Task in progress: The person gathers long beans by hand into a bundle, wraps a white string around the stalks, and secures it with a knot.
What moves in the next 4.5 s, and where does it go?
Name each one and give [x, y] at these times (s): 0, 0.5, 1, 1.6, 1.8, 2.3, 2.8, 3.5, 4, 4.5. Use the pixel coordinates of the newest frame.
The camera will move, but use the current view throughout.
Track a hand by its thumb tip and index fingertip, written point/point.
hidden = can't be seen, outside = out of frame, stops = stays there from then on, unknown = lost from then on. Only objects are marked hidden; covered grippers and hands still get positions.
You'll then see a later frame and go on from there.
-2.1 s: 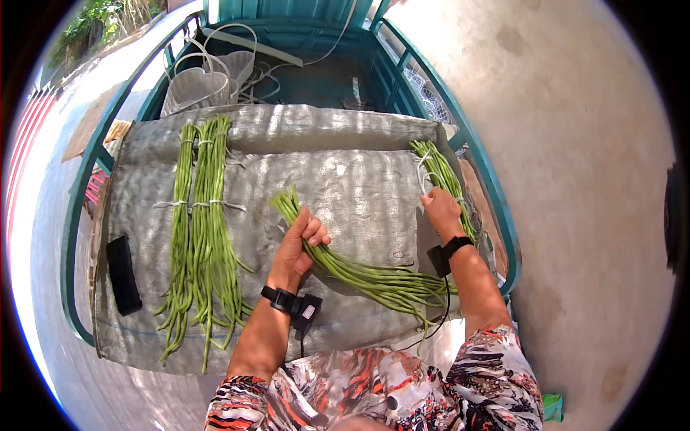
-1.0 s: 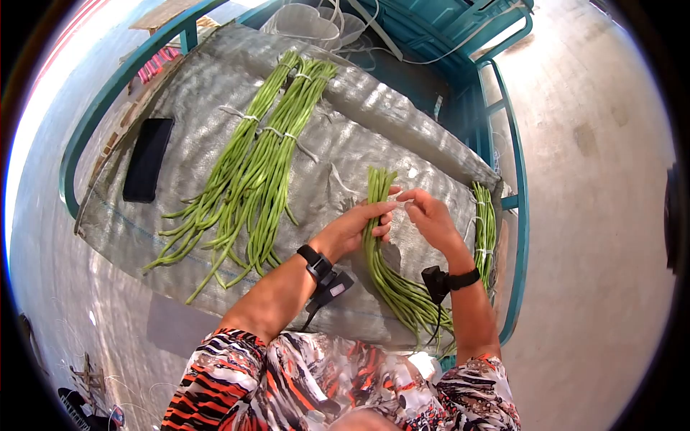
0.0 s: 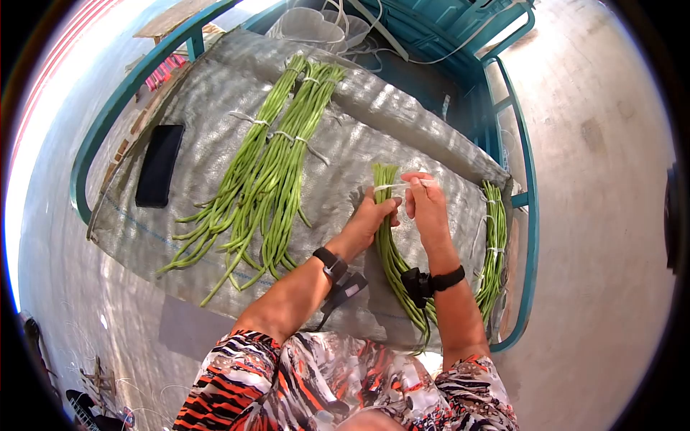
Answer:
white string: [392, 186] [395, 193] [394, 201] [390, 199] [389, 200] [386, 197] [376, 197] [384, 195] [383, 197] [389, 197]
left hand: [397, 201]/[390, 191] [384, 200]/[378, 181] [385, 201]/[386, 192] [384, 199]/[389, 191] [382, 200]/[393, 188] [377, 189]/[380, 188] [370, 187]/[371, 189] [378, 197]/[383, 189] [380, 199]/[380, 189] [383, 196]/[375, 192]
right hand: [414, 179]/[404, 179] [403, 190]/[396, 188] [402, 184]/[390, 183] [409, 183]/[394, 181] [410, 182]/[394, 179] [411, 183]/[397, 179] [383, 200]/[387, 196] [387, 196]/[387, 198] stops

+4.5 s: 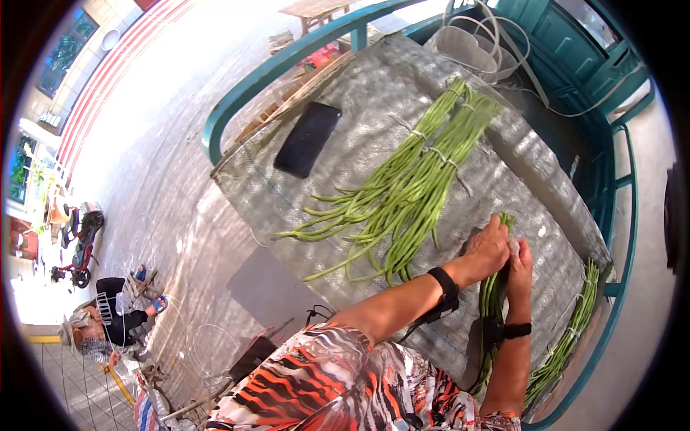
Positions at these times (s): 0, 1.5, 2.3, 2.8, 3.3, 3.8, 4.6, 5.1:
bundle of long green beans: [492, 296] [492, 296] [513, 309] [507, 293] [495, 296] [503, 290] [505, 292] [498, 286]
white string: [512, 246] [506, 241] [516, 238] [517, 209] [511, 197] [521, 202] [503, 205] [498, 204]
white string: [572, 306] [572, 306] [572, 306] [572, 306] [572, 306] [570, 301] [532, 286] [526, 280]
left hand: [507, 243]/[501, 236] [504, 253]/[497, 255] [516, 259]/[509, 261] [523, 238]/[514, 236] [521, 230]/[516, 227] [519, 242]/[512, 237] [488, 272]/[496, 261] [470, 274]/[472, 269]
right hand: [511, 241]/[508, 242] [514, 237]/[517, 235] [518, 282]/[512, 282] [484, 352]/[489, 341] [522, 359]/[530, 356] [549, 309]/[548, 314] [492, 277]/[482, 271] [486, 279]/[476, 268]

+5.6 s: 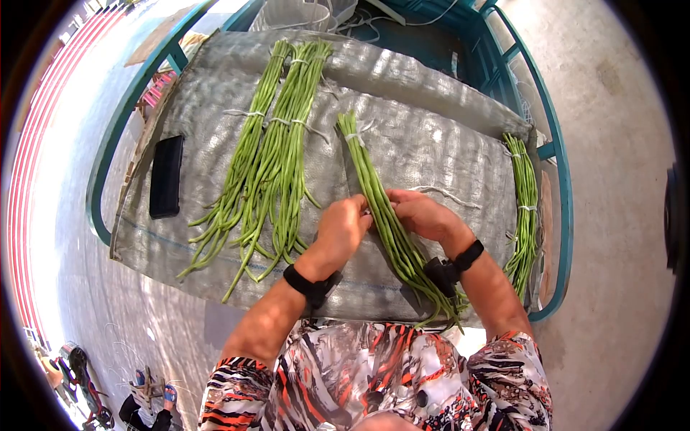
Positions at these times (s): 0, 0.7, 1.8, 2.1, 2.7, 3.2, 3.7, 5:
white string: [427, 189] [408, 196] [403, 210] [401, 215] [393, 214] [379, 212] [369, 190] [385, 222]
left hand: [368, 216]/[370, 206] [367, 215]/[361, 216] [402, 221]/[397, 213] [398, 224]/[397, 215] [385, 207]/[382, 216] [381, 201]/[372, 206] [382, 223]/[382, 218] [380, 226]/[376, 223]
right hand: [384, 205]/[371, 201] [443, 203]/[442, 191] [393, 226]/[390, 223] [409, 198]/[394, 204] [408, 208]/[396, 207] [389, 219]/[390, 219] [392, 213]/[390, 219] [391, 225]/[391, 219]

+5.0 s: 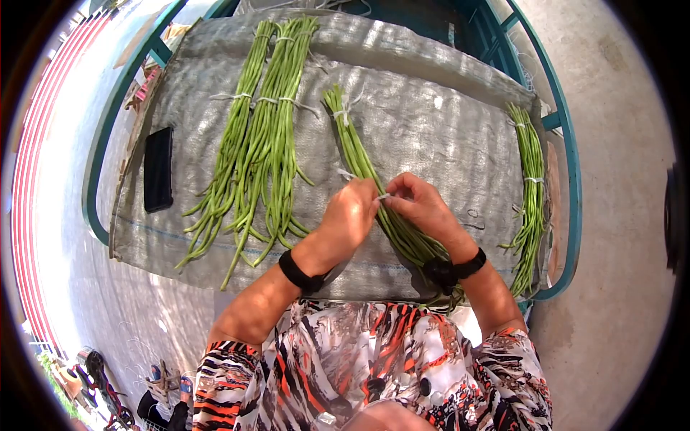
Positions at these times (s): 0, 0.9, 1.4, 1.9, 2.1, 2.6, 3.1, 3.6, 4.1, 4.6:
bundle of long green beans: [383, 207] [383, 207] [383, 207] [380, 200] [382, 213] [386, 271] [329, 221] [311, 146] [277, 117] [301, 122]
white string: [340, 113] [340, 113] [340, 113] [347, 109] [356, 96] [329, 89] [326, 65] [325, 46] [304, 28] [315, 15]
white string: [381, 197] [388, 188] [393, 177] [391, 191] [399, 203] [394, 241] [342, 203] [336, 97] [297, 82] [329, 86]
left hand: [376, 202]/[372, 199] [388, 217]/[383, 215] [385, 224]/[381, 215] [372, 250]/[368, 232] [345, 204]/[334, 166] [294, 80]/[338, 79] [286, 67]/[307, 76] [319, 133]/[353, 138] [312, 205]/[309, 188] [339, 246]/[329, 213]
right hand: [388, 200]/[389, 194] [401, 181]/[402, 179] [413, 167]/[413, 158] [369, 163]/[386, 154] [387, 157]/[384, 164] [397, 182]/[361, 188] [358, 195]/[329, 209] [359, 88]/[330, 99] [321, 72]/[303, 83] [342, 76]/[324, 81]

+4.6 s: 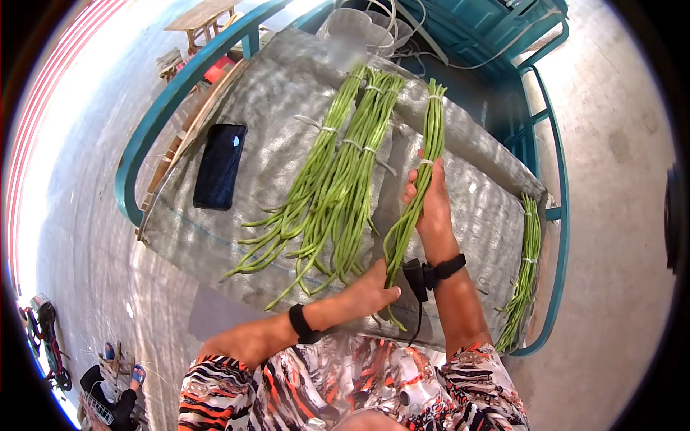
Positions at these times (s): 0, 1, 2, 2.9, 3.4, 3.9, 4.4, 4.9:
bundle of long green beans: [418, 192] [389, 182] [387, 173] [382, 173] stops
white string: [436, 97] [406, 96] [409, 98] stops
white string: [427, 162] hidden [390, 150] [384, 148] stops
left hand: [397, 290]/[387, 261] [393, 268]/[367, 234] [382, 275]/[370, 234] [385, 257]/[372, 220] [389, 255]/[381, 215] [389, 272]/[385, 238] [337, 133]/[315, 117] [341, 123]/[328, 118]
right hand: [442, 160]/[420, 154] [403, 137]/[393, 147] [406, 118]/[411, 130] [407, 145]/[400, 147] [408, 152]/[394, 153] [398, 153]/[401, 152] [408, 180]/[408, 172] [413, 180]/[409, 172]

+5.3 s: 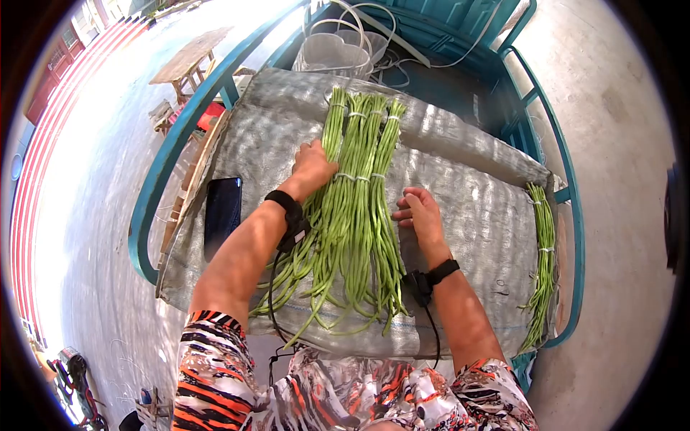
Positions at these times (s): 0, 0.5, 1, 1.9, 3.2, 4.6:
bundle of long green beans: [378, 203] [378, 203] [378, 203] [386, 225] [377, 215] [377, 215]
left hand: [334, 166]/[320, 148] [330, 181]/[334, 166] [332, 190]/[334, 171] [383, 292]/[408, 276] [392, 244]/[379, 241] [379, 227]/[368, 218]
right hand: [410, 196]/[406, 192] [409, 196]/[405, 192] [410, 194]/[405, 194] [474, 319]/[466, 308] [481, 327]/[475, 319] [488, 310]/[483, 303]

